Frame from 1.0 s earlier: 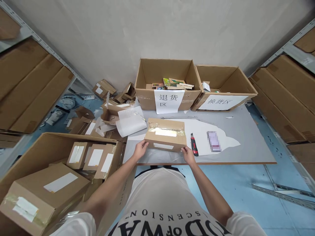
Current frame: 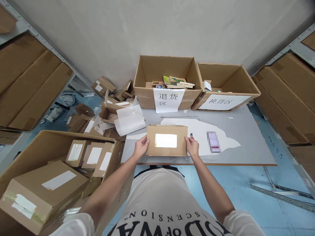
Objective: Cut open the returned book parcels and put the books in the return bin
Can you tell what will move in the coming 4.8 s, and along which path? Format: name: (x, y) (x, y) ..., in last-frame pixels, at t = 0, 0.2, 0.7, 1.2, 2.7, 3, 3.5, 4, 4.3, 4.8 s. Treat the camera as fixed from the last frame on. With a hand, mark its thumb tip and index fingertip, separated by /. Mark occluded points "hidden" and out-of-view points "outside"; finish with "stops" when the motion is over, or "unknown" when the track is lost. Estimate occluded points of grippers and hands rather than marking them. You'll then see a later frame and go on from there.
small taped cardboard parcel with white labels: (167, 140) (167, 139) (167, 134) (166, 133) (166, 142) (165, 139) (166, 135) stops
left hand: (150, 140)/(149, 134) (151, 139)/(149, 132) (151, 139)/(150, 129) (147, 139)/(148, 134) (148, 136)/(148, 140) (149, 133)/(149, 136) (152, 132)/(151, 131) (152, 131)/(150, 129) (146, 133)/(148, 131) (149, 147)/(150, 141)
right hand: (186, 137)/(184, 139) (185, 135)/(184, 138) (185, 134)/(182, 133) (189, 139)/(186, 137) (185, 137)/(185, 141) (184, 134)/(184, 139) (183, 134)/(184, 133) (184, 133)/(184, 132) (187, 138)/(184, 136) (181, 149)/(182, 143)

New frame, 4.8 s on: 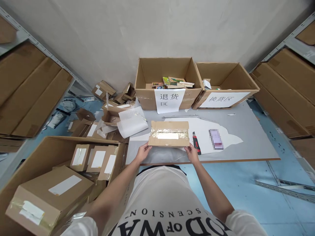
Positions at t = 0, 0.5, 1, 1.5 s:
left hand: (153, 147)/(154, 142) (149, 136)/(151, 137) (151, 132)/(153, 131) (150, 139)/(148, 132)

